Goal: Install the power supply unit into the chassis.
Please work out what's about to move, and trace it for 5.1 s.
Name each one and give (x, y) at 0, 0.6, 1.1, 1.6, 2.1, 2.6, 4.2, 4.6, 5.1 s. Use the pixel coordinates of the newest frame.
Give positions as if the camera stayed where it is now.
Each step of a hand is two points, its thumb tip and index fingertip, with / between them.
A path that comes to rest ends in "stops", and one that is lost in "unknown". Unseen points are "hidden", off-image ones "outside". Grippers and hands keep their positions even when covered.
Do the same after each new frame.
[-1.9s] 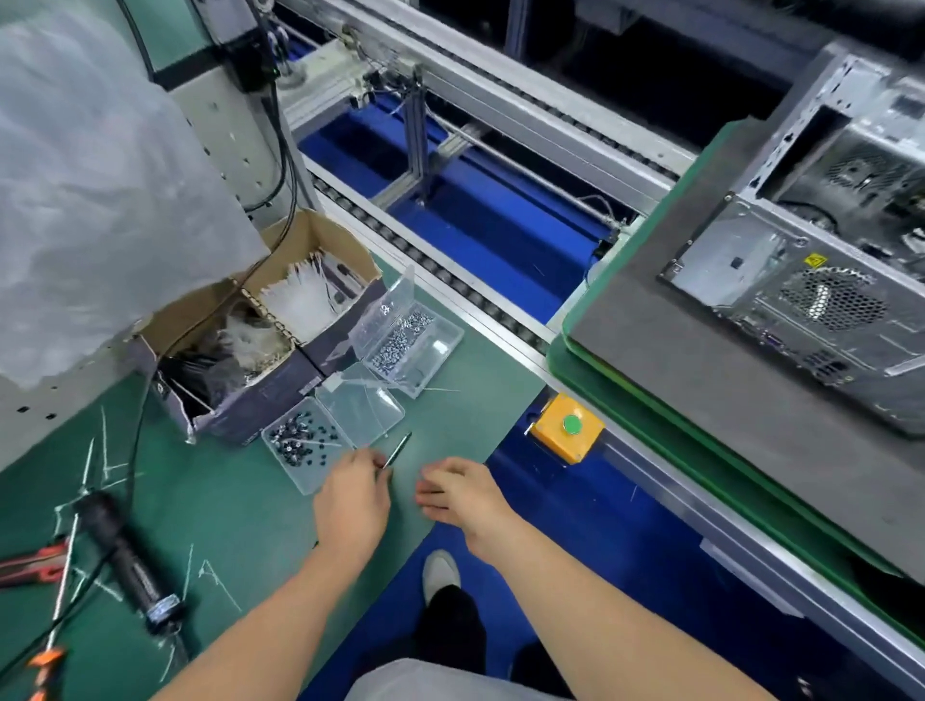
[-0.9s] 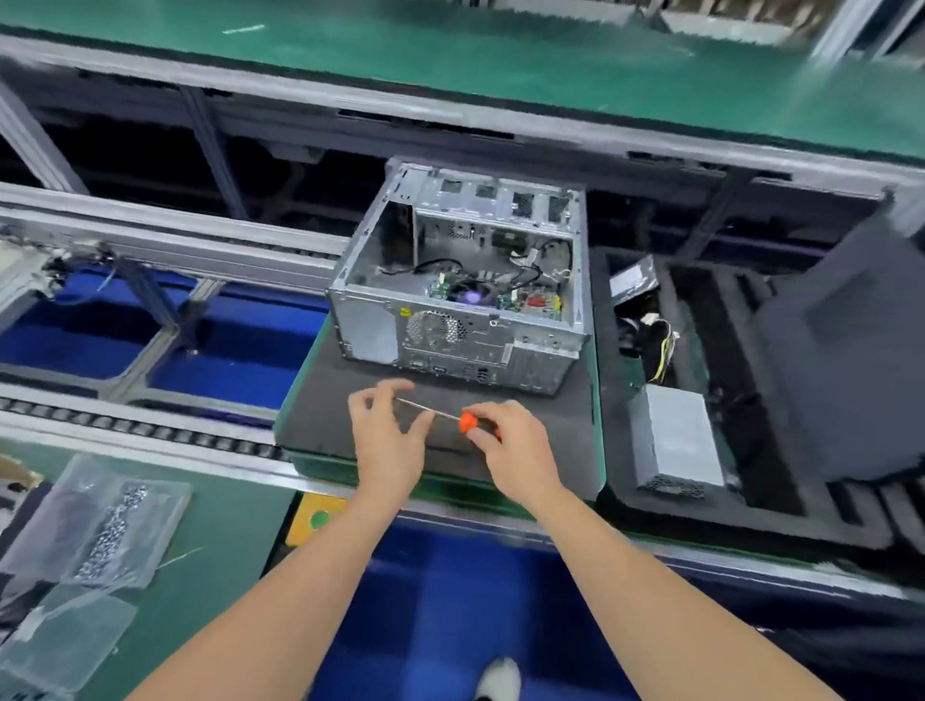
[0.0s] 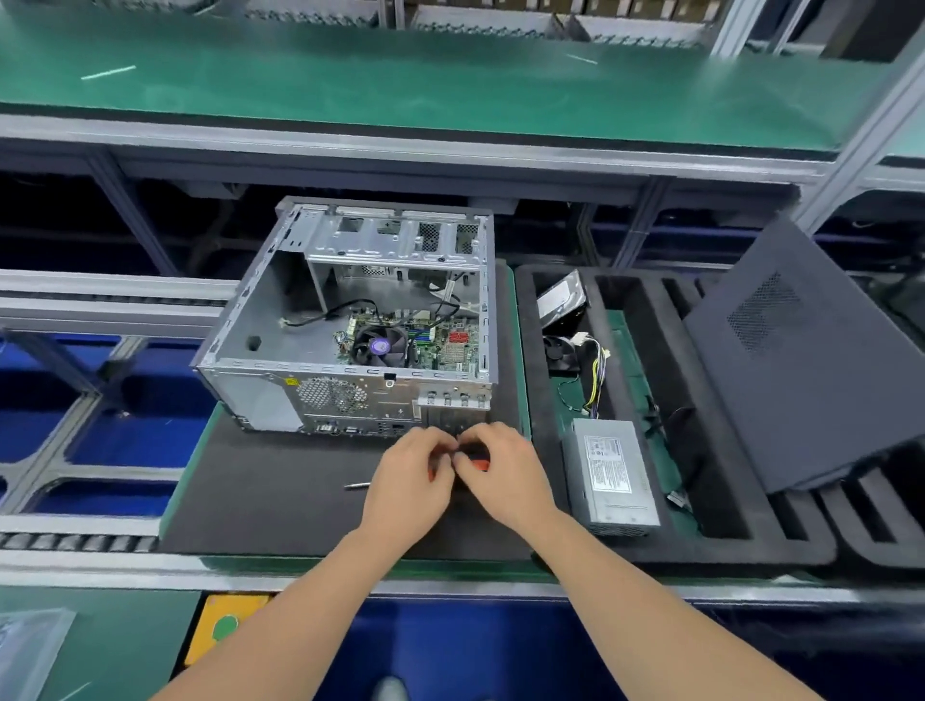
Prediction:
orange and black screwdriver: (445, 468) (421, 476) stops
gray metal power supply unit: (610, 476) (601, 483) (599, 477) (646, 368) (573, 241) (349, 230) (324, 321) (325, 328) (328, 341)
left hand: (444, 461)/(458, 451) (540, 457)/(566, 427) (571, 435)/(574, 422) (624, 387)/(607, 354) (511, 265)/(521, 223) (277, 264)/(291, 211) (330, 252)/(342, 261) (338, 236)/(356, 251) (347, 268)/(359, 278)
right hand: (457, 454)/(456, 443) (568, 443)/(621, 417) (576, 457)/(613, 422) (668, 339)/(701, 288) (631, 172)/(649, 156) (347, 168)/(400, 155) (267, 280)/(341, 245) (270, 283)/(341, 257) (282, 282)/(348, 283)

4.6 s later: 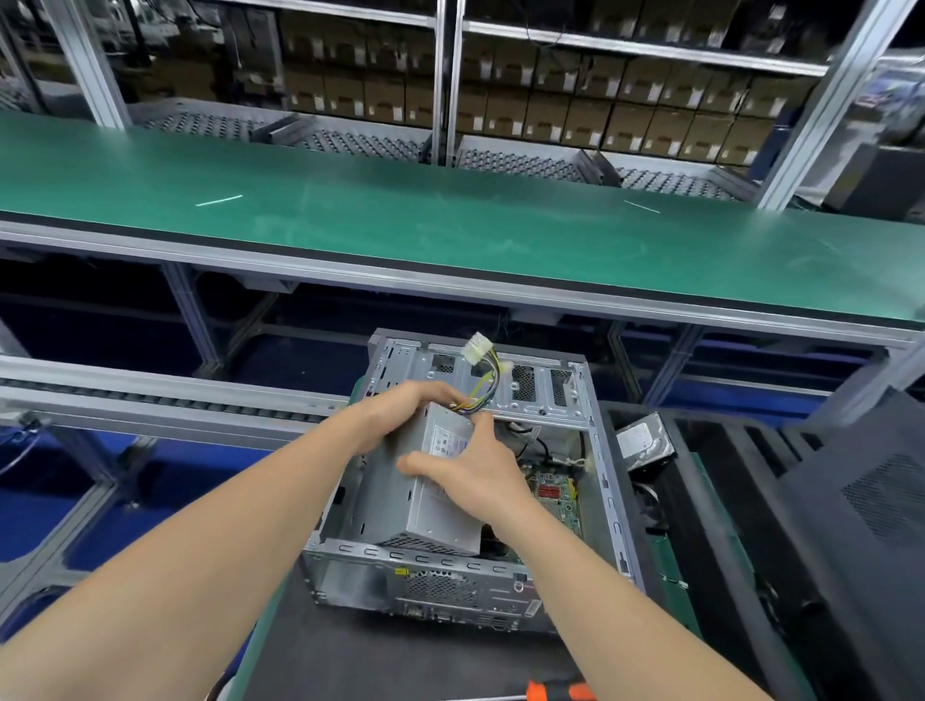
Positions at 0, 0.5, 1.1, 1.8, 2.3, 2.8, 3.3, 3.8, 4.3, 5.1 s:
gray metal power supply unit: (422, 489) (419, 497) (404, 487) (393, 483) (392, 488) (388, 476) (389, 479) (383, 484) (383, 479) (378, 486)
left hand: (453, 396)/(466, 408) (451, 424)/(459, 430) (401, 424)/(396, 435) (411, 435)/(403, 409) (414, 442)/(418, 430) (401, 432)/(410, 410) (395, 440)/(413, 416) (387, 445)/(394, 427) (383, 443)/(390, 422) (379, 445)/(400, 417)
right hand: (400, 464)/(457, 420) (403, 455)/(456, 444) (387, 438)/(437, 414) (400, 524)/(409, 405) (392, 514)/(394, 407) (388, 502)/(396, 405) (394, 509)/(405, 409) (387, 529)/(396, 415) (390, 474)/(406, 420) (409, 416)/(414, 436)

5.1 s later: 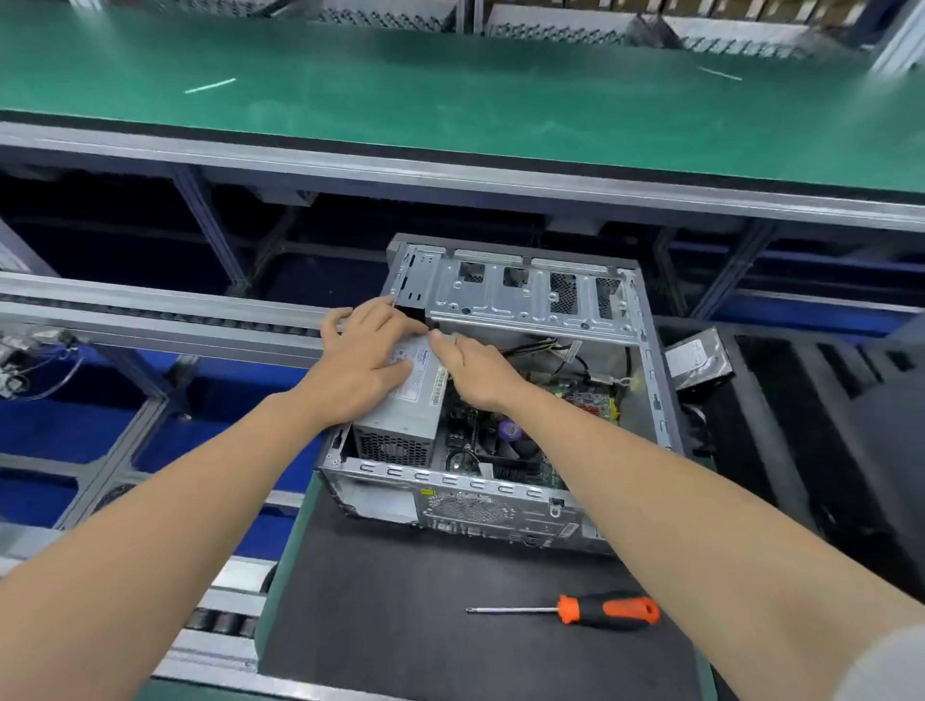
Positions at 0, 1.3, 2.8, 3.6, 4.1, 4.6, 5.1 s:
left hand: (401, 362)/(424, 331) (415, 446)/(446, 337) (432, 394)/(432, 349) (377, 354)/(386, 326) (378, 358)/(385, 325) (397, 365)/(381, 322) (396, 358)/(375, 318)
right hand: (434, 330)/(441, 353) (425, 331)/(421, 317) (426, 357)/(429, 361) (398, 329)/(429, 336) (425, 300)/(441, 322) (422, 339)/(447, 346) (404, 452)/(408, 332)

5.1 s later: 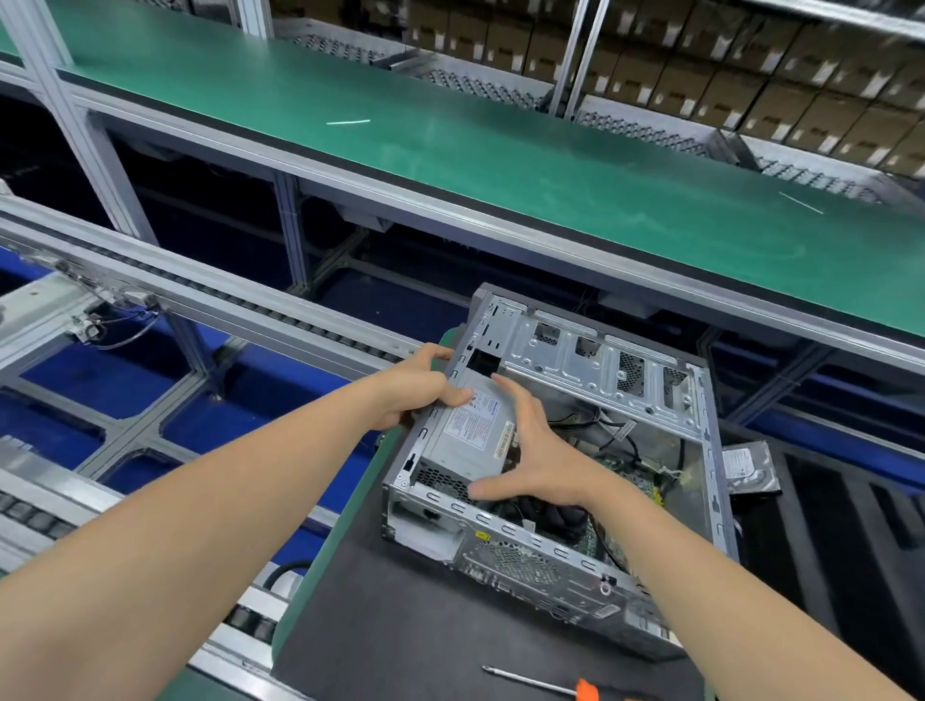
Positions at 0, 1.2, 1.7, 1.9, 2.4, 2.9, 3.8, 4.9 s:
gray metal power supply unit: (470, 437) (468, 438) (471, 431) (459, 440) (466, 432) (464, 441) (458, 448) (452, 458)
left hand: (470, 399)/(455, 356) (475, 395)/(463, 380) (456, 352)/(460, 382) (453, 369)/(457, 381) (455, 381)/(457, 373) (455, 387)/(477, 382) (462, 410)/(471, 398) (466, 413)/(475, 391)
right hand: (466, 491)/(489, 378) (471, 492)/(482, 378) (540, 331)/(564, 359) (478, 361)/(511, 376) (485, 380)/(477, 389) (482, 383)/(471, 395) (509, 387)/(488, 418) (486, 392)/(487, 413)

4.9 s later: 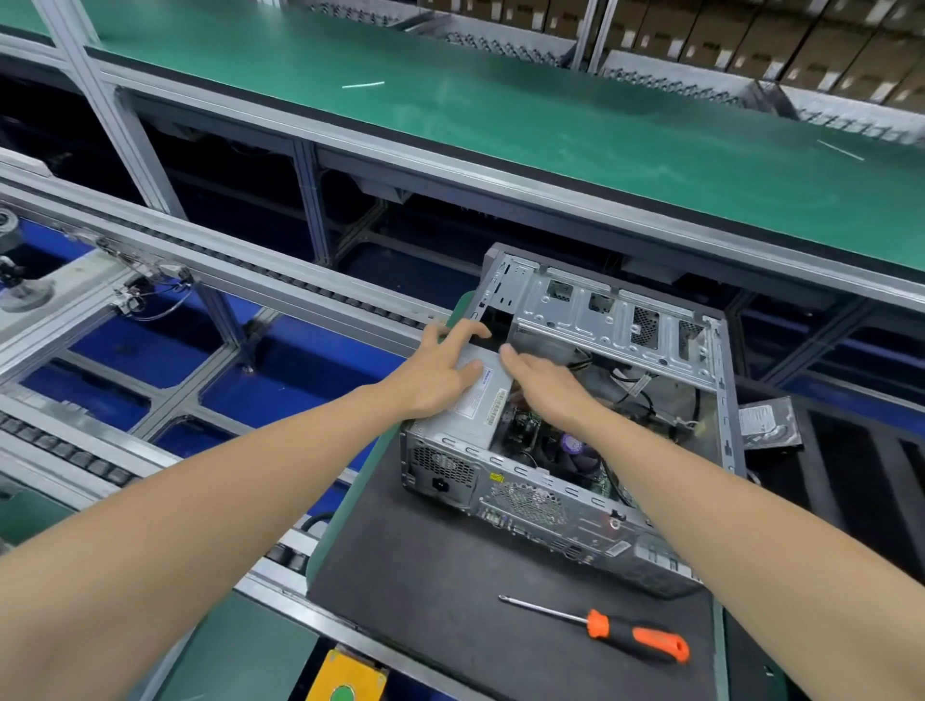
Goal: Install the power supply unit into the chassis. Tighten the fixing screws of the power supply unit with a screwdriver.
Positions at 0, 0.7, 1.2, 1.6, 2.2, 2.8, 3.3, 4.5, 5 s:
gray metal power supply unit: (468, 408) (459, 428) (451, 430) (461, 413) (459, 414) (460, 426) (459, 422) (465, 407) (465, 407)
left hand: (480, 362)/(489, 341) (522, 388)/(492, 363) (526, 375)/(489, 362) (480, 348)/(470, 314) (458, 326)/(459, 320) (493, 345)/(485, 366) (511, 354)/(487, 361) (845, 502)/(866, 507) (743, 571)/(787, 575)
right hand: (499, 342)/(501, 365) (524, 394)/(521, 391) (511, 384)/(502, 376) (481, 365)/(475, 372) (461, 371)/(463, 380) (480, 373)/(472, 387) (542, 371)/(540, 375) (848, 518)/(837, 519) (789, 668)/(781, 662)

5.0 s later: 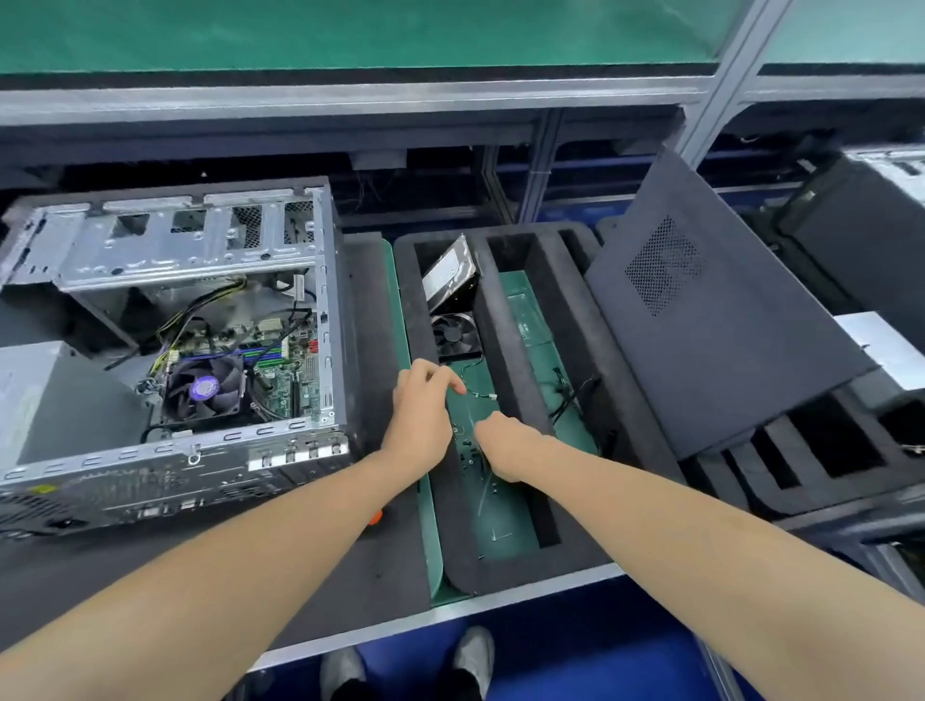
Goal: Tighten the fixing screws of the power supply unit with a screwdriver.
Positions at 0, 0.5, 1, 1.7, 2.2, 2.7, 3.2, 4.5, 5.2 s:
orange and black screwdriver: (376, 517) (376, 517) (376, 517) (376, 517) (376, 517) (286, 554) (285, 544) (4, 670) outside
left hand: (422, 409)/(457, 392) (412, 410)/(442, 396) (418, 406)/(442, 397) (469, 405)/(462, 410) (468, 385)/(475, 372) (395, 460)/(401, 454) (89, 546)/(83, 544) outside (2, 520)/(15, 513)
right hand: (504, 458)/(499, 456) (506, 467)/(490, 454) (502, 461)/(491, 447) (475, 407)/(474, 412) (471, 434)/(464, 441) (340, 531)/(343, 508) (310, 564)/(304, 534) outside/(18, 667) outside

